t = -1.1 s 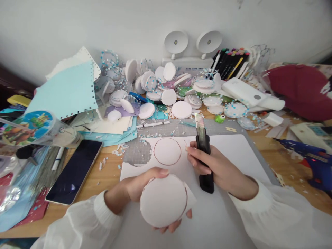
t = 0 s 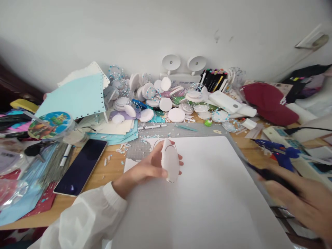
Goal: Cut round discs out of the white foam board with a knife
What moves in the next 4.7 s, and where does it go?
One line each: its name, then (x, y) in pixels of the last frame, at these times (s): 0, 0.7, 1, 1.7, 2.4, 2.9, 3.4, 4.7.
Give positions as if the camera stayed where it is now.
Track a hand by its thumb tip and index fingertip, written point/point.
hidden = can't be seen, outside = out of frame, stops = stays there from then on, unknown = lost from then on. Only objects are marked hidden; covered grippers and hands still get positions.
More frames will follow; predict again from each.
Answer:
black utility knife: (275, 179) (190, 167) (191, 168) (192, 165) (200, 160) (193, 167) (196, 161) (203, 160)
left hand: (170, 178)/(174, 145) (175, 190)/(176, 146) (176, 191)/(176, 147) (174, 192)/(178, 151) (175, 191)/(180, 149) (174, 190)/(181, 152) (174, 187)/(182, 152) (172, 184)/(183, 156)
right hand: (264, 179)/(257, 174) (181, 170)/(195, 166) (182, 170)/(196, 166) (184, 167)/(199, 164) (191, 161)/(207, 162) (184, 167)/(196, 165) (186, 162)/(202, 163) (192, 164)/(209, 167)

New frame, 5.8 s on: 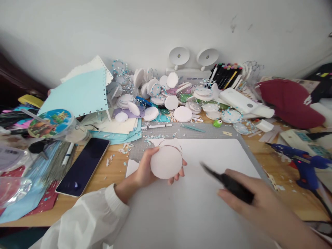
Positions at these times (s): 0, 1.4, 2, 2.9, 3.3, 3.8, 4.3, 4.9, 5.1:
white foam disc: (167, 163) (180, 177) stops
black utility knife: (230, 183) (203, 153) (208, 160) (203, 159) stops
white foam offcut strip: hidden (199, 149) (199, 159) hidden hidden hidden hidden hidden hidden
left hand: (159, 146)/(185, 165) (182, 176)/(185, 158) (172, 165)/(181, 142) (83, 206)/(93, 193) (173, 202)/(179, 155) (196, 194)/(204, 155) (197, 192)/(213, 162) (189, 194)/(197, 156) (189, 189)/(200, 156)
right hand: (213, 186)/(230, 195) (193, 142)/(199, 152) (194, 152)/(193, 161) (192, 144)/(195, 155) stops

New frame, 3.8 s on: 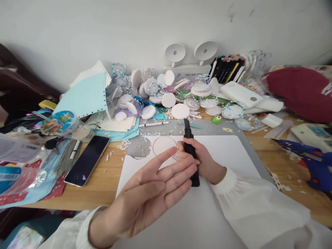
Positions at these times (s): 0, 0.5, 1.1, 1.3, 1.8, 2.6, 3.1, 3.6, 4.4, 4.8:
black utility knife: (191, 152) (191, 153) (191, 153) (191, 153) (199, 147) (209, 164) (209, 164) (209, 164) (209, 164) (199, 155)
left hand: (170, 185)/(180, 149) (173, 184)/(190, 157) (168, 186)/(178, 151) (169, 182)/(181, 151) (132, 142)/(169, 144) (151, 202)/outside unknown
right hand: (183, 139)/(183, 150) (183, 139)/(184, 150) (183, 139)/(184, 150) (183, 139)/(184, 150) (190, 136)/(187, 140) outside/(181, 242) outside outside (205, 162)/(203, 143) (195, 157)/(196, 145)

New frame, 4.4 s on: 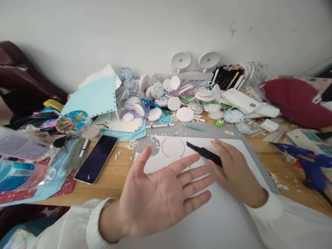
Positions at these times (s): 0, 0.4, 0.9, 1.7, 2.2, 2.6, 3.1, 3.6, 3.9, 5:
white foam disc: hidden hidden (178, 163) (173, 156) (173, 158) (172, 158) (171, 159) (172, 160) (173, 161) (176, 161)
black utility knife: (213, 157) (208, 154) (212, 146) (187, 147) (186, 149) (186, 149) (187, 148) (188, 148) (187, 149) (189, 147)
left hand: (152, 145)/(202, 157) (177, 165)/(188, 162) (187, 175)/(181, 152) (179, 171)/(174, 145) (176, 170)/(173, 149) (176, 170)/(172, 148) (175, 170)/(172, 149) (174, 172)/(173, 152) (175, 173)/(174, 151) (183, 175)/(174, 150)
right hand: (212, 161)/(210, 143) (201, 156)/(202, 146) (208, 150)/(207, 142) (186, 160)/(190, 157) (185, 164)/(189, 159) (184, 162)/(189, 159) (184, 162)/(189, 159) (185, 162)/(189, 159) (184, 163)/(189, 159) (186, 161)/(190, 156)

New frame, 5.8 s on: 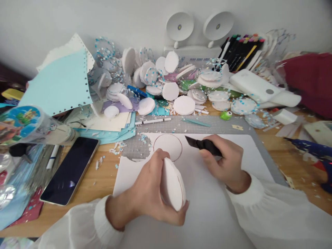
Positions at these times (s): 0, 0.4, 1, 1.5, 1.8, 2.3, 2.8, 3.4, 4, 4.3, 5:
white foam disc: (173, 184) (172, 171) (170, 170) (170, 167) (171, 172) (166, 171) (166, 171) (166, 170) (167, 170) (165, 173) (163, 173)
black utility knife: (210, 147) (208, 142) (214, 142) (211, 143) (210, 142) (208, 145) (192, 179) (194, 177) (194, 172) (200, 159) (210, 145)
left hand: (183, 202)/(172, 164) (177, 176)/(171, 144) (168, 161)/(173, 155) (170, 171)/(182, 147) (163, 201)/(182, 151) (177, 198)/(180, 160) unknown
right hand: (198, 148)/(203, 148) (196, 143)/(203, 145) (200, 143)/(206, 145) (198, 143)/(203, 145) (198, 143)/(202, 144) (196, 148)/(201, 147) (185, 191)/(188, 174) (184, 189)/(190, 172) (181, 182)/(190, 169) (187, 163)/(196, 159) (199, 145)/(204, 148)

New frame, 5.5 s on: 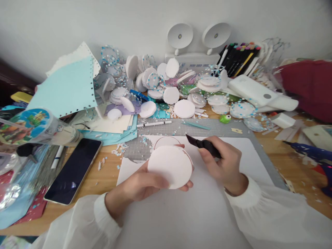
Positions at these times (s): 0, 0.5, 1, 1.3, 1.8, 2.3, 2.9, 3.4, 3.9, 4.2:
white foam disc: (170, 167) (171, 165) (175, 177) (173, 171) (177, 166) (174, 164) (173, 164) (173, 163) (173, 165) (176, 169)
black utility knife: (210, 147) (209, 148) (209, 148) (208, 148) (203, 168) (201, 169) (200, 168) (202, 167) (202, 165) (204, 160)
left hand: (171, 188)/(183, 148) (158, 145)/(186, 149) (159, 191)/(182, 152) (160, 157)/(180, 149) (184, 195)/(179, 148) (183, 185)/(173, 144) (181, 180)/(174, 143) (179, 180)/(174, 144) (178, 181)/(175, 146) (181, 191)/(178, 147)
right hand: (199, 148)/(203, 150) (199, 149)/(203, 150) (199, 149)/(203, 151) (197, 150)/(202, 151) (195, 174)/(197, 164) (190, 178)/(195, 166) (188, 176)/(194, 165) (189, 176)/(195, 163) (187, 174)/(195, 164) (194, 164)/(200, 156)

